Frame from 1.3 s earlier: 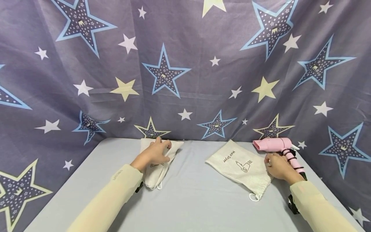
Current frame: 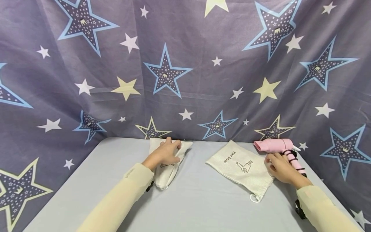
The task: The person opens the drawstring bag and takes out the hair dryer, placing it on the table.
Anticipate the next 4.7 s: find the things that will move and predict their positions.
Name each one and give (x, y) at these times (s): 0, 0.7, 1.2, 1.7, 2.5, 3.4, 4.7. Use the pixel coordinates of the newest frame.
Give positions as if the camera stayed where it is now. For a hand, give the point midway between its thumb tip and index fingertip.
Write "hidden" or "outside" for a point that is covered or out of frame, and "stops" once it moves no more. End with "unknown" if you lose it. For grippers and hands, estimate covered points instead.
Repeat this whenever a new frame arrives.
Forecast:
cream drawstring hair dryer bag: (168, 163) (175, 163) (177, 162) (177, 161) (177, 160) (177, 160) (177, 155)
left hand: (175, 154) (182, 152) (184, 151) (180, 160) (168, 178) (161, 177) (166, 157)
right hand: (262, 164) (262, 164) (261, 164) (243, 164) (204, 168) (181, 172) (182, 163)

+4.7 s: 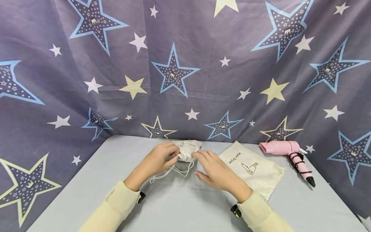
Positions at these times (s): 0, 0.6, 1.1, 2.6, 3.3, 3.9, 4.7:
cream drawstring hair dryer bag: (184, 155) (187, 157) (188, 156) (188, 156) (189, 154) (191, 154) (192, 152)
left hand: (172, 156) (177, 159) (183, 159) (180, 157) (183, 159) (181, 156) (179, 155)
right hand: (189, 162) (191, 160) (189, 161) (191, 160) (193, 160) (197, 156) (200, 155)

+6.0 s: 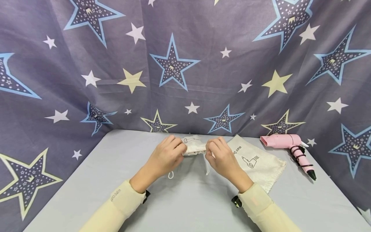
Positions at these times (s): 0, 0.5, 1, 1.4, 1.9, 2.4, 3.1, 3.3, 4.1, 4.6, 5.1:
cream drawstring hair dryer bag: (192, 146) (192, 146) (192, 146) (191, 144) (189, 144) (189, 146) (190, 146) (190, 147) (190, 153) (191, 157) (191, 158)
dark green hair dryer: hidden hidden hidden hidden (185, 151) (192, 156) (194, 155) (196, 158) (200, 167) (203, 173) (205, 175)
left hand: (175, 151) (174, 151) (172, 148) (170, 147) (167, 143) (166, 145) (167, 151) (169, 154) (175, 162) (179, 169) (181, 172)
right hand: (205, 150) (206, 148) (207, 148) (206, 147) (206, 148) (209, 148) (211, 146) (211, 146) (213, 156) (215, 163) (213, 166)

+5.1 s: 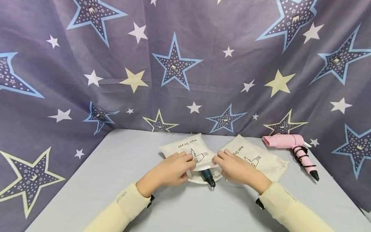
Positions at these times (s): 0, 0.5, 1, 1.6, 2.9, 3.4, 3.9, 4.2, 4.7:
cream drawstring hair dryer bag: (193, 157) (193, 158) (193, 159) (190, 158) (185, 156) (188, 158) (187, 157) (185, 156) (180, 156)
dark green hair dryer: (206, 174) (206, 174) (205, 174) hidden (205, 164) (205, 165) (205, 165) (208, 164) (207, 167)
left hand: (183, 171) (185, 171) (170, 157) (162, 149) (153, 143) (161, 148) (157, 147) (155, 144) (147, 141)
right hand: (215, 166) (210, 170) (199, 174) (197, 175) (209, 164) (207, 165) (205, 165) (207, 163) (210, 166)

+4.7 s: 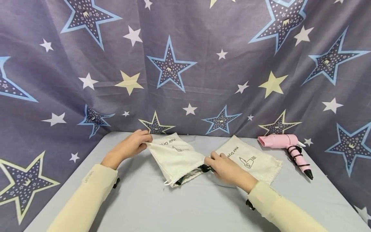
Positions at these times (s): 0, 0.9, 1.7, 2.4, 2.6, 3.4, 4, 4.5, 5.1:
cream drawstring hair dryer bag: (176, 158) (175, 161) (175, 167) (171, 164) (170, 165) (169, 164) (166, 164) stops
dark green hair dryer: (203, 168) (203, 166) (205, 164) (200, 157) (200, 157) (198, 158) (196, 157) stops
left hand: (143, 143) (164, 145) (171, 144) (166, 142) (172, 145) (172, 144) (174, 143) (169, 142) (169, 143)
right hand: (206, 167) (205, 165) (206, 163) (207, 159) (207, 159) (209, 160) (209, 160) (211, 160) (215, 158)

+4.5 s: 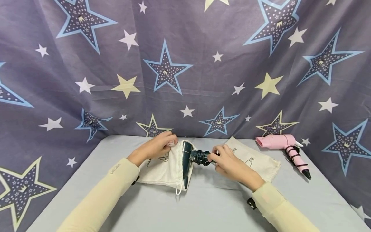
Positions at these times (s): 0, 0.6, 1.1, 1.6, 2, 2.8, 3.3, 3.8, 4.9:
left hand: (167, 145) (166, 146) (171, 152) (179, 175) (176, 177) (168, 175) (172, 154) (173, 144) (175, 146)
right hand: (209, 161) (213, 160) (214, 159) stops

